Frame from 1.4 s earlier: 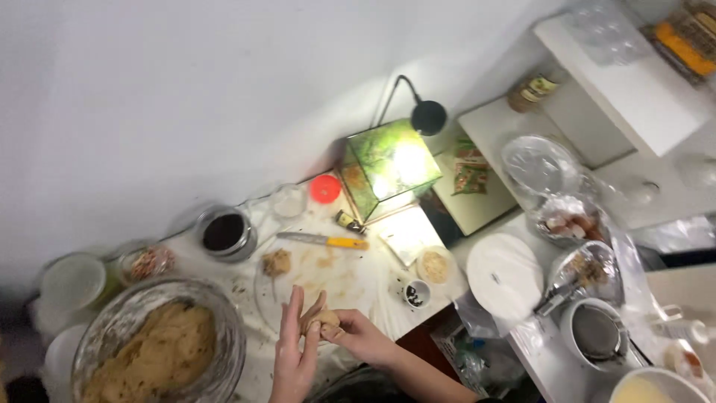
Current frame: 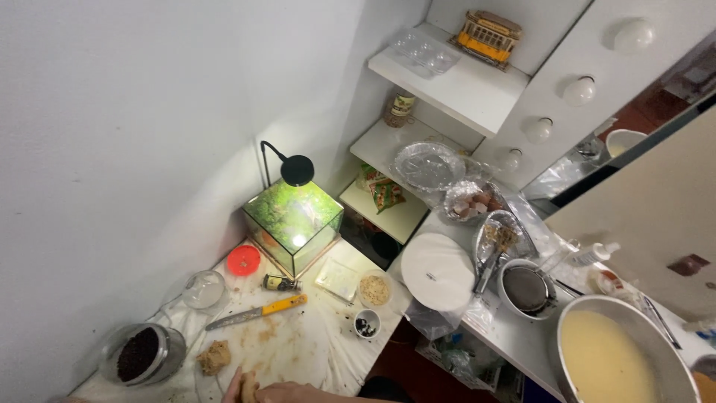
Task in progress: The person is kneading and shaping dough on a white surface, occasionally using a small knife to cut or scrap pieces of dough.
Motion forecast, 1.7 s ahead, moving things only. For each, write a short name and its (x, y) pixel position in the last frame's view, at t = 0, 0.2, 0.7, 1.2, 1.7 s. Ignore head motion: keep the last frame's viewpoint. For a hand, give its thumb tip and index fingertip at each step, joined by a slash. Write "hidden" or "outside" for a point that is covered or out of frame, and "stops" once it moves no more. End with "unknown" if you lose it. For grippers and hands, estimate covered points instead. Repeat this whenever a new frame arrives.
small smooth piece of cookie dough: (249, 387) (264, 384) (301, 374) hidden hidden
right hand: (270, 397)/(261, 400) (275, 388)/(268, 380) (277, 373)/(264, 375) (252, 368)/(243, 316) (409, 166)/(419, 150)

